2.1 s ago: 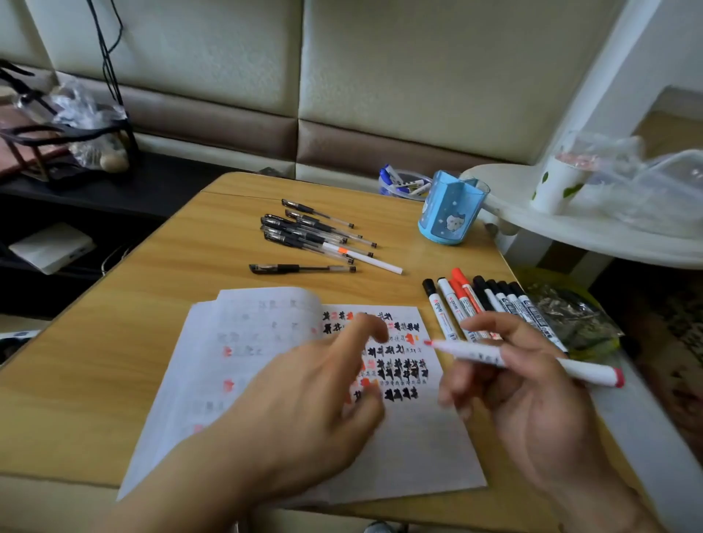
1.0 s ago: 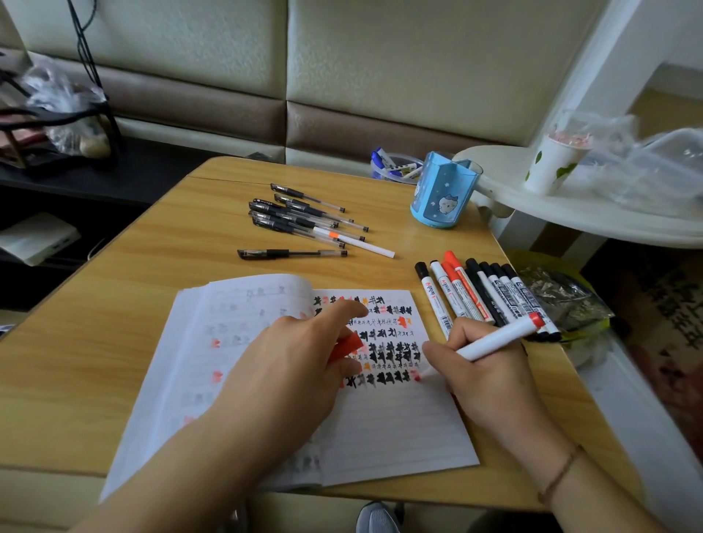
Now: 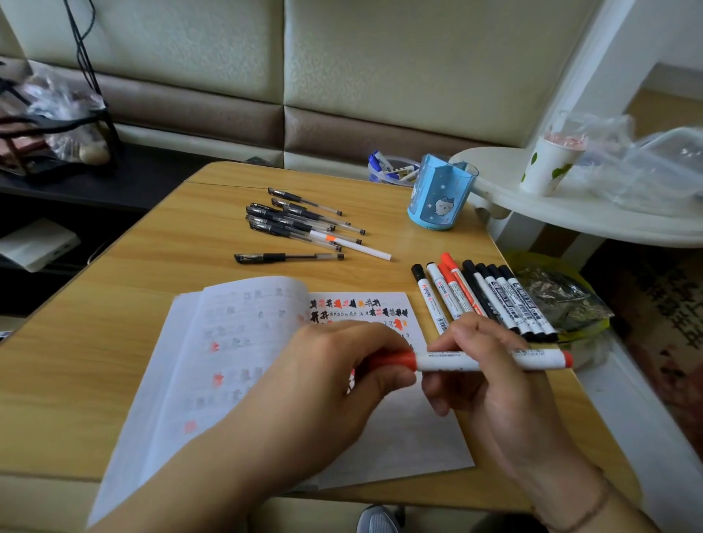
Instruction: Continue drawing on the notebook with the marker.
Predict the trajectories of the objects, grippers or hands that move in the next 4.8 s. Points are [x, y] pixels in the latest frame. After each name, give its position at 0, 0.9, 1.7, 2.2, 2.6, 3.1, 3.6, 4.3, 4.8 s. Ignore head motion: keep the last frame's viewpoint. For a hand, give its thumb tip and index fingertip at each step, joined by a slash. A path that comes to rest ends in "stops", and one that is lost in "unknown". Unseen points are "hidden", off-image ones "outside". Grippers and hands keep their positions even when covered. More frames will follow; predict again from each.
white marker with red cap: [475, 360] outside [682, 364] [556, 313] [477, 285] stops
white pen with orange band: [350, 245] [350, 245] [350, 245] [350, 245] [350, 245] [354, 222] [482, 348] [503, 366] [488, 357]
left hand: [417, 371]/[420, 361] [471, 327]/[479, 313] [485, 375]/[459, 341] [484, 387]/[460, 346] [396, 338]/[369, 298] [356, 315]/[337, 264] [411, 349]/[430, 353] [340, 342]/[385, 299] [352, 339]/[370, 322]
right hand: [448, 333]/[429, 363] [589, 317]/[585, 327] [576, 361]/[589, 370] [488, 305]/[493, 307] [456, 258]/[459, 256] [383, 230]/[391, 228] [424, 311]/[421, 335] [432, 346]/[452, 372] [425, 346]/[457, 376]

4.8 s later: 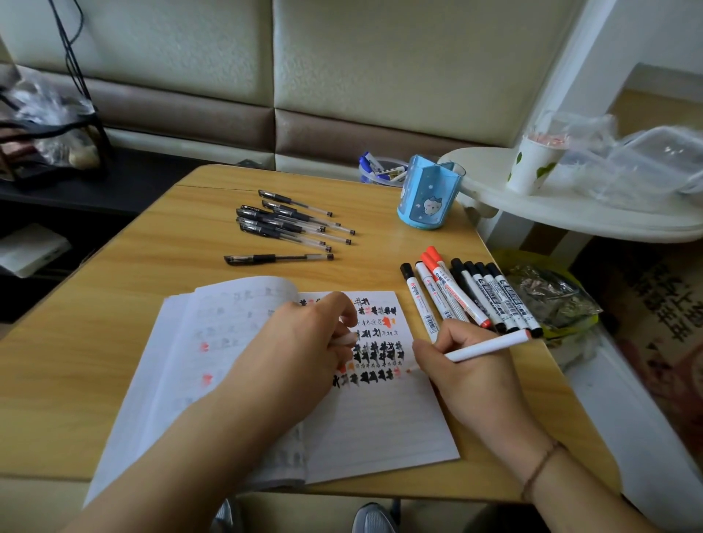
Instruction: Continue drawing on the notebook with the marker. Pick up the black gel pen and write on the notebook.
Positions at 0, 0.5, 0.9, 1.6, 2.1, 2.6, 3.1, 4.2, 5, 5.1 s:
white pen with orange band: [472, 352] [470, 349] [474, 349] [463, 366] [434, 283] hidden hidden hidden hidden hidden
black gel pen: [279, 258] [279, 258] [279, 258] [279, 258] [279, 258] [278, 258] [337, 269] [397, 361] [387, 361] [384, 358]
left hand: [340, 337]/[356, 320] [353, 342]/[355, 335] [379, 341]/[385, 340] [382, 340]/[398, 351] [315, 335]/[351, 295] [313, 326]/[333, 303] [306, 278]/[304, 269] [296, 366]/[302, 345] [299, 371]/[306, 345] [299, 370]/[304, 337]
right hand: [411, 342]/[442, 371] [414, 343]/[443, 369] [442, 334]/[422, 344] [412, 352]/[402, 351] [439, 287]/[416, 270] [305, 250]/[299, 241] [331, 241]/[348, 253] [309, 361]/[338, 381] stops

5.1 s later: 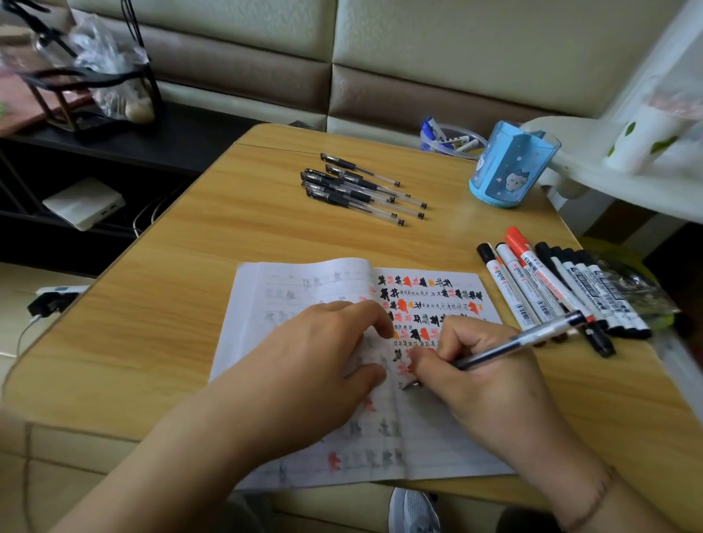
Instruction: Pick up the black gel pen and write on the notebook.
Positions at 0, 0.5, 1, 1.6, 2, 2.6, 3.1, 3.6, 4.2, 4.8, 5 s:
black gel pen: [494, 352] [517, 334] [488, 310] [397, 183] [348, 239] stops
black gel pen: [350, 200] [350, 200] [350, 200] [350, 200] [350, 198] [447, 237] [541, 343] [520, 350] [520, 338] [502, 344] [501, 344]
left hand: [401, 356]/[408, 320] [366, 295]/[397, 256] [372, 302]/[407, 261] [398, 266]/[360, 194] [378, 301]/[376, 270] [421, 268]/[413, 237] [490, 348]/[505, 359] [352, 297]/[368, 293] [369, 298]/[381, 287] [371, 306]/[385, 296] [373, 306]/[384, 295]
right hand: [403, 349]/[447, 378] [462, 320]/[449, 312] [446, 314]/[426, 313] [363, 173]/[383, 204] [378, 210]/[388, 206] [525, 200]/[506, 222] [481, 298]/[477, 334] [415, 336]/[442, 356] [423, 336]/[461, 364] [410, 344]/[450, 371] [409, 346]/[449, 374]

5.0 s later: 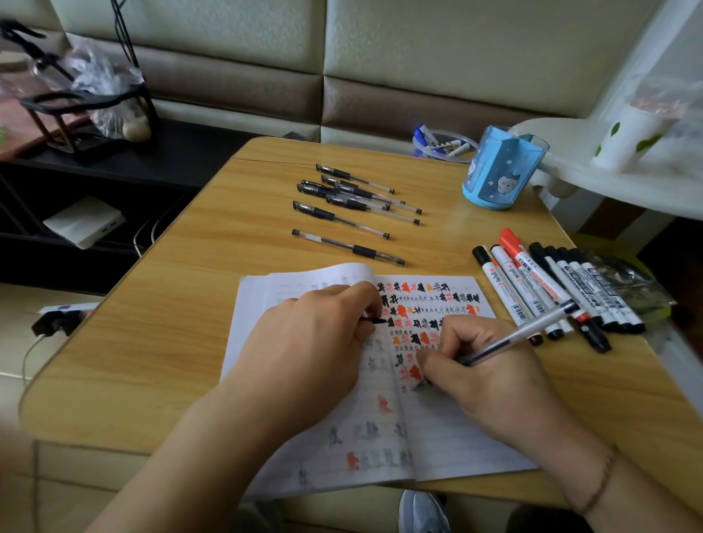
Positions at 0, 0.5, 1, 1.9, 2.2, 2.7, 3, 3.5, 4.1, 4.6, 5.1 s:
black gel pen: [498, 346] [513, 327] [509, 303] [512, 324] [496, 320] [439, 196] [340, 255] [344, 261] stops
black gel pen: [341, 220] [341, 220] [341, 220] [341, 220] [341, 220] [341, 220] [341, 220] [366, 214] [556, 341] [523, 347] [506, 350]
left hand: [373, 313]/[383, 303] [438, 364]/[420, 326] [425, 350]/[429, 338] [419, 334]/[428, 274] [418, 338]/[433, 244] [393, 304]/[376, 242] [400, 304]/[388, 278] [410, 303]/[370, 211] [478, 362]/[478, 334] [396, 306]/[402, 274] [399, 306]/[401, 279]
right hand: [410, 351]/[449, 376] [417, 321]/[466, 358] [417, 275]/[453, 339] [427, 279]/[413, 320] [398, 286]/[411, 337] [384, 169]/[404, 210] [322, 238]/[359, 238] [393, 222]/[396, 224] [481, 313]/[493, 344] [426, 340]/[471, 369] [421, 351]/[463, 373]

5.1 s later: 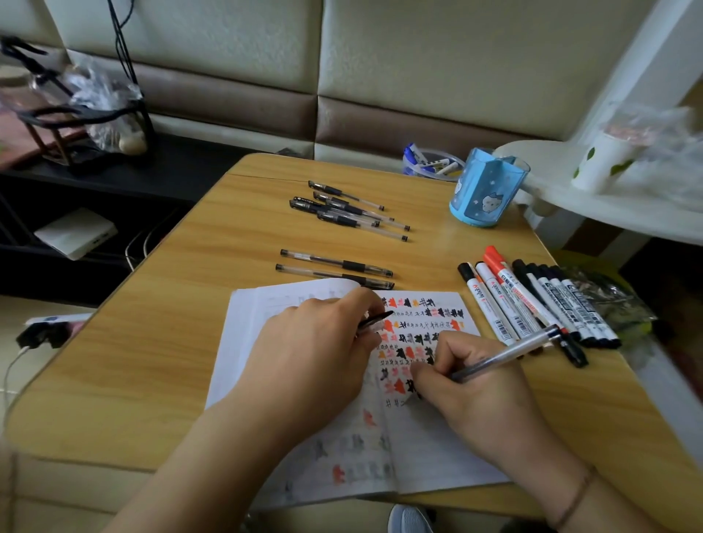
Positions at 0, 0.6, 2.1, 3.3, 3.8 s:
black gel pen: [485, 365] [517, 352] [335, 258] stops
black gel pen: [362, 226] [362, 226] [350, 222] [537, 387] [507, 367]
left hand: [383, 322]/[386, 295] [400, 327]/[399, 294] [397, 307]/[381, 290] [480, 387]/[500, 383] [377, 328]/[393, 324]
right hand: [405, 365]/[444, 387] [439, 332]/[438, 336] [326, 230]/[349, 241] [480, 344]/[499, 376] [413, 358]/[451, 385]

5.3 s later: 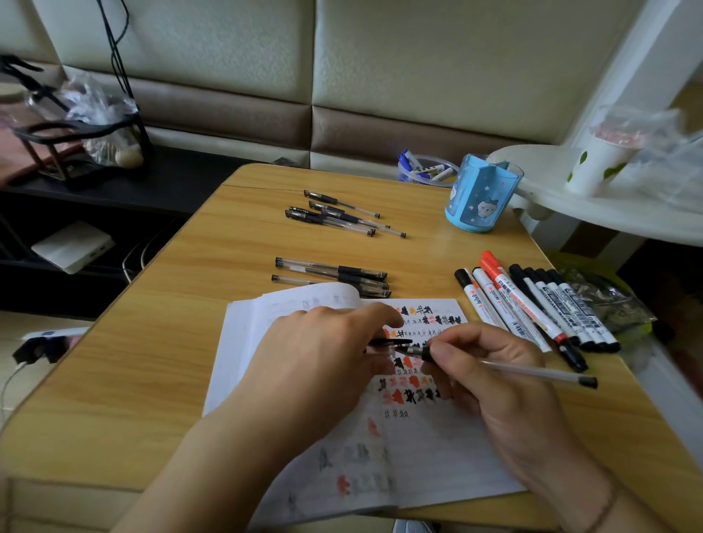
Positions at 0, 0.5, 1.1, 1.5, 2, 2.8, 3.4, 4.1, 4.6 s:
black gel pen: [494, 366] [493, 357] [363, 220] [334, 262] stops
black gel pen: [330, 222] [330, 222] [330, 222] [330, 222] [331, 220] [500, 342] [509, 381] [501, 384] [519, 367]
left hand: [404, 347]/[411, 300] [400, 356]/[439, 274] [388, 328]/[368, 287] [385, 321]/[366, 302] [383, 309]/[358, 254] [422, 331]/[427, 310] [382, 328]/[403, 312] [398, 338]/[411, 321] [377, 315]/[408, 312]
right hand: [437, 358]/[423, 353] [439, 369]/[433, 362] [347, 229]/[342, 206] [332, 230]/[332, 233] [364, 220]/[368, 224] [468, 332]/[446, 333] [421, 375]/[464, 399] [413, 379]/[454, 406] [458, 364]/[448, 349]

